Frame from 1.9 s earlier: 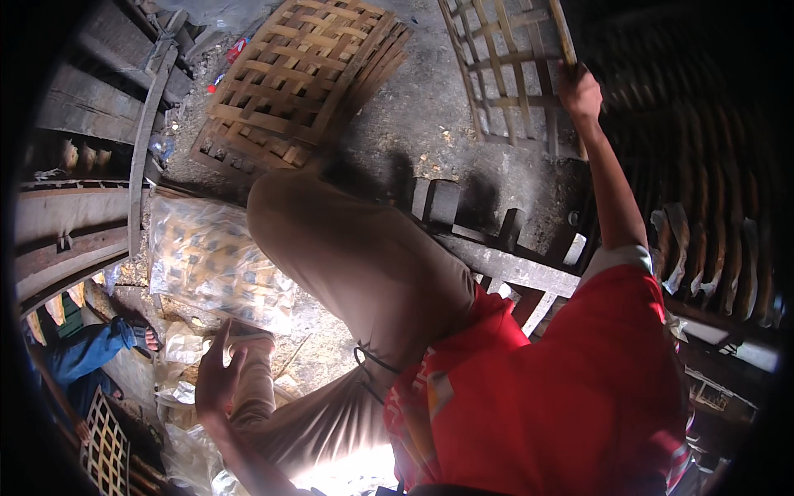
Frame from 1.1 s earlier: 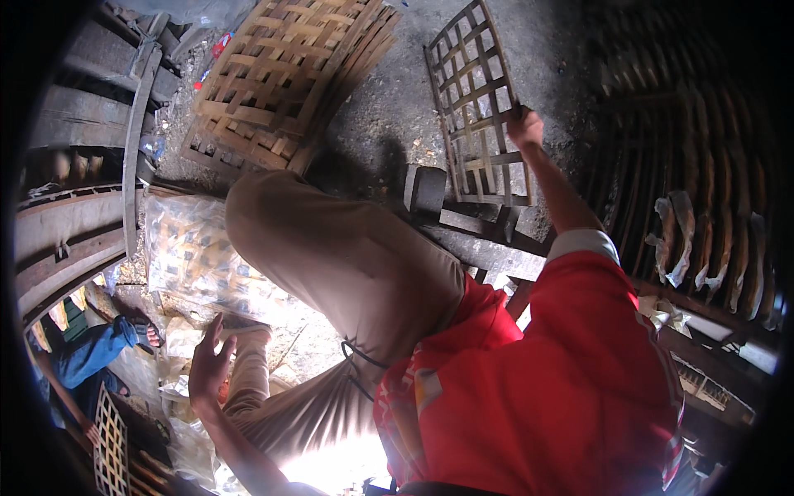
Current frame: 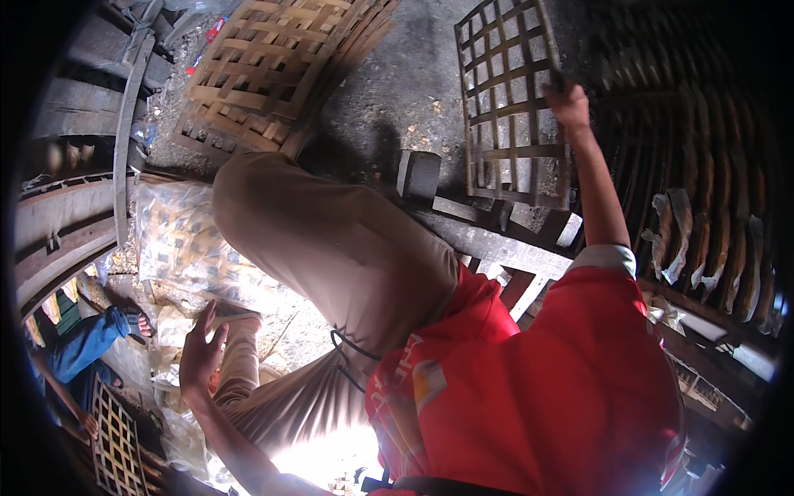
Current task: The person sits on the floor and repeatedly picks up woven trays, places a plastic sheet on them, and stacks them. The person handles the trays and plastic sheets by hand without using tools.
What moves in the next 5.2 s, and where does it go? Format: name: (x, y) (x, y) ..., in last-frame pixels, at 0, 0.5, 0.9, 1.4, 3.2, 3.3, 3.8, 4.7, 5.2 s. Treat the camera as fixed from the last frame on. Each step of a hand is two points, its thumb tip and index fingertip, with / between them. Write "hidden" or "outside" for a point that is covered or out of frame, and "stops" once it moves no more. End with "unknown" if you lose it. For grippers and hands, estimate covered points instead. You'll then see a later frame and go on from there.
woven bamboo lattice tray: (511, 105) (493, 107) (479, 100) (494, 103) (478, 99) (492, 98) (489, 101) (504, 89) (550, 54)
right hand: (538, 87)/(549, 85) (522, 87)/(531, 86) (505, 92)/(521, 90) (520, 91)/(531, 92) (502, 97)/(511, 92) (520, 90)/(519, 87) (514, 93)/(518, 92) (545, 82)/(545, 76) (606, 118)/(610, 113)

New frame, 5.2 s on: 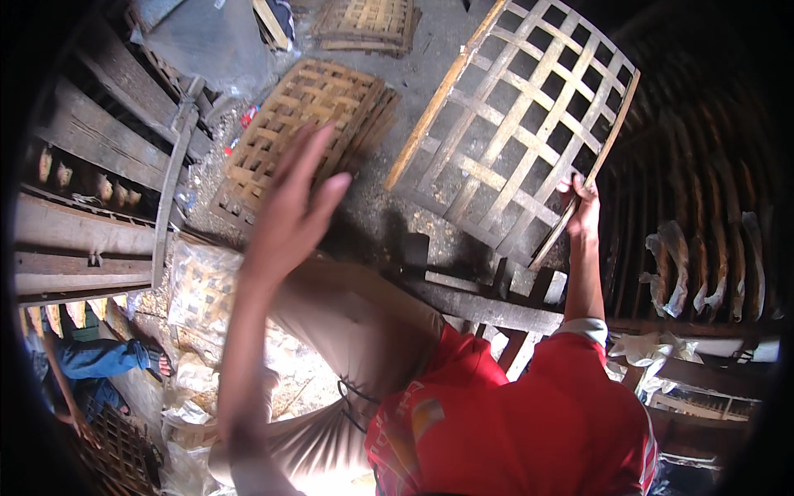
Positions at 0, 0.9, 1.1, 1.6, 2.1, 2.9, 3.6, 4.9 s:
woven bamboo lattice tray: (519, 130) (517, 137) (520, 126) (477, 120) (473, 121) (476, 134) (496, 128) (518, 147)
left hand: (330, 183)/(325, 134) (463, 127)/(438, 115) (408, 164)/(395, 157) (390, 176)/(387, 169) (387, 182)/(387, 174) (387, 191)/(386, 178) (405, 191)/(397, 186) (516, 482)/(537, 463)
right hand: (575, 176)/(579, 171) (568, 204)/(571, 197) (563, 184)/(566, 179) (523, 148)/(539, 150) (514, 151)/(510, 152) (525, 143)/(525, 149) (545, 142)/(531, 139) (545, 179)/(529, 178)

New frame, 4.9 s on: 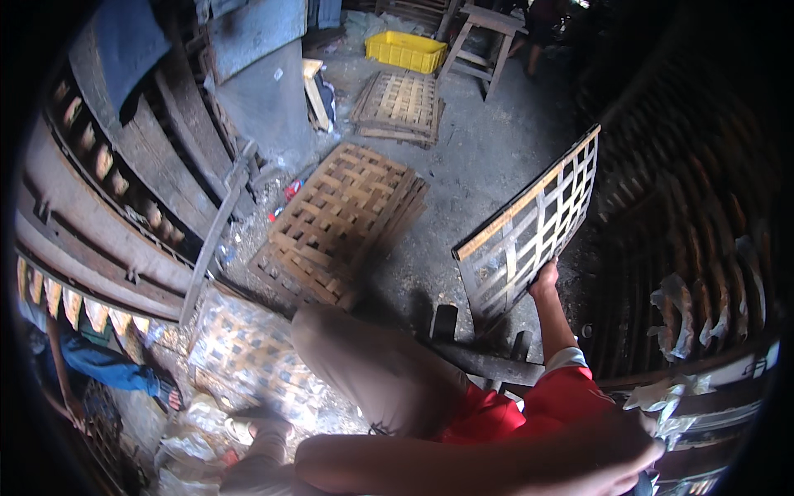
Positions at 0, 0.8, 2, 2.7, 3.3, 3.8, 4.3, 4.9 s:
woven bamboo lattice tray: (531, 229) (581, 264) (560, 245) (575, 239) (571, 227) (511, 198) (487, 192) (468, 193)
left hand: (549, 478)/(565, 455) outside outside/(531, 484) (460, 487)/(485, 448) (519, 286)/(519, 269) (452, 249)/(457, 252) (436, 248)/(443, 247) (431, 248)/(436, 243)
right hand: (556, 256)/(541, 257) (549, 273)/(542, 271) (539, 253)/(531, 261) (544, 245)/(537, 255) (533, 242)/(528, 255) (520, 251)/(509, 250) (488, 248)/(488, 248) (478, 250)/(477, 251)

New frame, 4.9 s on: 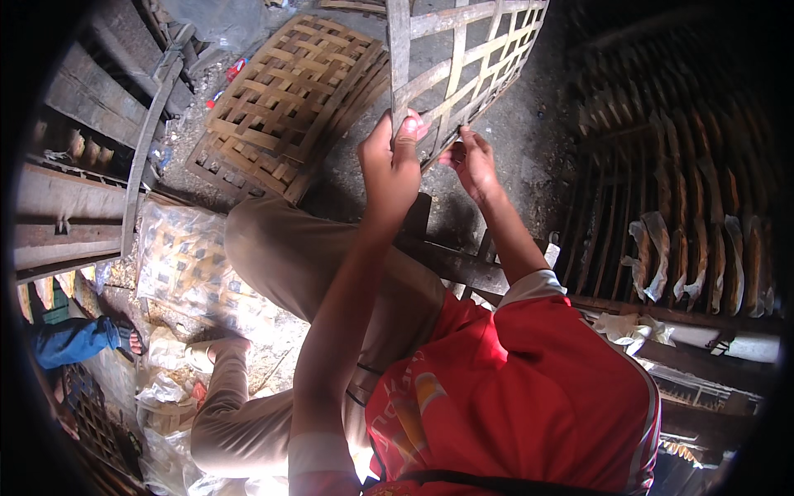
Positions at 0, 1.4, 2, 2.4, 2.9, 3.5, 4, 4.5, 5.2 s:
woven bamboo lattice tray: (459, 62) (469, 58) (118, 113) (108, 281) (95, 327) (204, 266) stops
translucent plastic sheet: hidden hidden hidden hidden hidden hidden (178, 473) (178, 473) outside
left hand: (410, 121)/(416, 115) (413, 121)/(417, 121) (94, 215)/(109, 191) (102, 396)/(112, 388) unknown
right hand: (459, 133)/(456, 134) (465, 151)/(468, 148) (463, 183)/(471, 152) (437, 173)/(441, 141) (434, 177)/(437, 147) (435, 183)/(439, 155) (436, 138)/(442, 116) (271, 219)/(252, 169) (236, 246)/(206, 207)

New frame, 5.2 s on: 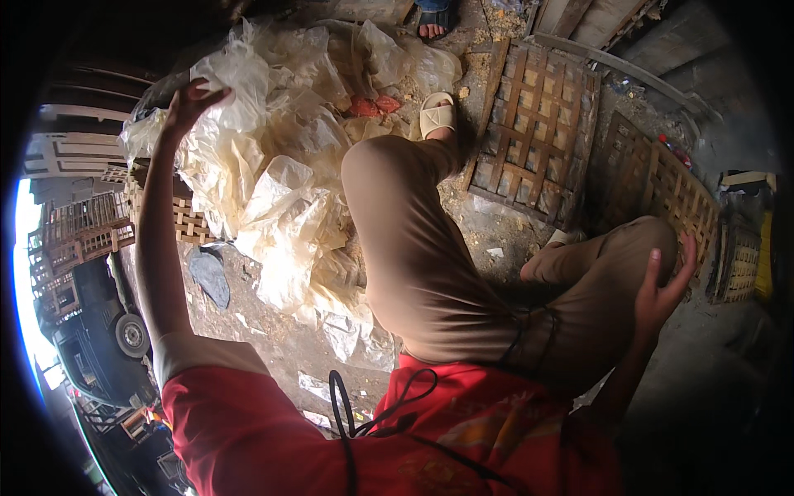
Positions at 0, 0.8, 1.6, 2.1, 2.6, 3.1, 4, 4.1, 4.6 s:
translucent plastic sheet: (246, 84) (199, 93) (626, 35) (568, 130) (534, 111) (507, 133) (532, 156) stops
left hand: (218, 89)/(210, 77) (112, 70)/(117, 70) unknown
right hand: (660, 250)/(689, 232) (659, 263)/(687, 248) (655, 137)/(650, 92) (637, 174)/(632, 165) (628, 79)/(622, 87) (561, 141)/(568, 147) (595, 157)/(603, 156) (594, 161)/(604, 161) (572, 216)/(582, 204)

